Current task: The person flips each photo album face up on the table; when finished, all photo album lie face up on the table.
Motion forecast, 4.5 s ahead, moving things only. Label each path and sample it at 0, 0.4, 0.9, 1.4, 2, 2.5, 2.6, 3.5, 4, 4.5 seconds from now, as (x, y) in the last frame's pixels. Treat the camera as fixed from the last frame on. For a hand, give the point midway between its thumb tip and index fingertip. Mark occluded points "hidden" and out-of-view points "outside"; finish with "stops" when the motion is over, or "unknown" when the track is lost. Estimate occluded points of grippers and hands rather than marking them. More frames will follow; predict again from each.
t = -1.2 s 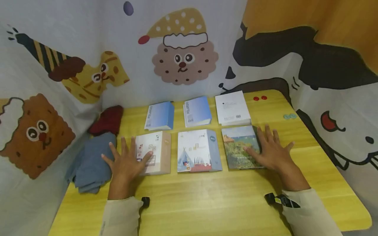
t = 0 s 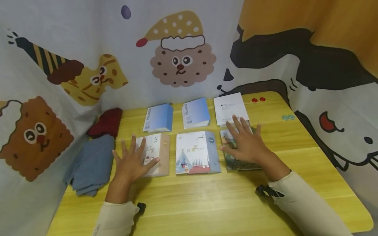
white and beige photo album with room illustration: (151, 155) (151, 155) (151, 155) (150, 156) (152, 155) (158, 152) (159, 151) (155, 147) (152, 154) (153, 155)
left hand: (151, 148) (157, 155) (159, 161) (160, 162) (159, 160) (158, 155) (157, 154) (144, 151) (146, 153) (147, 156)
right hand: (225, 134) (183, 140) (167, 145) (165, 146) (167, 145) (166, 141) (166, 140) (154, 145) (156, 156) (157, 155)

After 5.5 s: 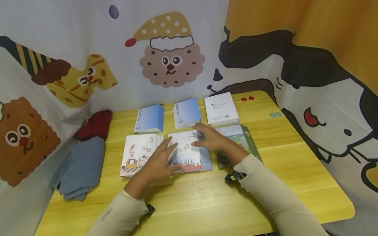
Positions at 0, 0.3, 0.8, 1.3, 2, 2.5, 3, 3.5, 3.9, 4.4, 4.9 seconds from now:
white and blue photo album with tent illustration: (190, 151) (190, 151) (190, 151) (190, 152) (192, 148) (197, 141) (190, 143) (186, 144) (188, 148) (186, 151) (185, 151)
left hand: (180, 155) (190, 158) (197, 158) (201, 159) (199, 155) (196, 147) (187, 149) (181, 148) (179, 151) (177, 150) (200, 148)
right hand: (193, 135) (197, 137) (200, 137) (200, 137) (198, 133) (199, 123) (196, 136) (196, 145) (195, 151) (196, 153) (220, 134)

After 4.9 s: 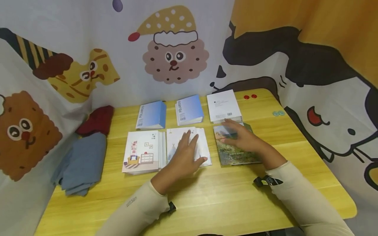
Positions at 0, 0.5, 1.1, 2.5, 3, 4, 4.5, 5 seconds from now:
green landscape photo album: (238, 144) (238, 144) (239, 144) (251, 139) (250, 137) (237, 140) (237, 142) (234, 143)
left hand: (203, 146) (224, 147) (245, 155) (250, 149) (249, 146) (239, 141) (234, 145) (231, 148)
right hand: (223, 132) (241, 127) (247, 128) (259, 117) (258, 117) (239, 132) (239, 136) (235, 137)

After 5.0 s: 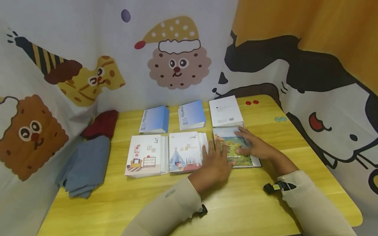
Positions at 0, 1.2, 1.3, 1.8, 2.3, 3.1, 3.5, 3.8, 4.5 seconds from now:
small blue gradient Polaroid album: (154, 120) (154, 120) (154, 120) (154, 120) (156, 119) (158, 112) (154, 112) (152, 115) (156, 119)
left hand: (233, 152) (169, 120) (167, 120) (163, 122) (162, 121) (155, 111) (149, 114) (146, 116) (155, 116)
right hand: (237, 141) (200, 132) (196, 132) (185, 132) (179, 131) (162, 124) (167, 129) (176, 126) (193, 115)

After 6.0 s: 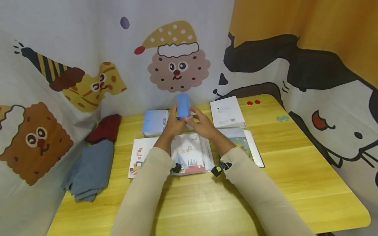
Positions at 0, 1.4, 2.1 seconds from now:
small blue gradient Polaroid album: (184, 108) (183, 120) (185, 121)
left hand: (185, 109) (201, 116) (222, 120)
right hand: (189, 111) (226, 104) (239, 112)

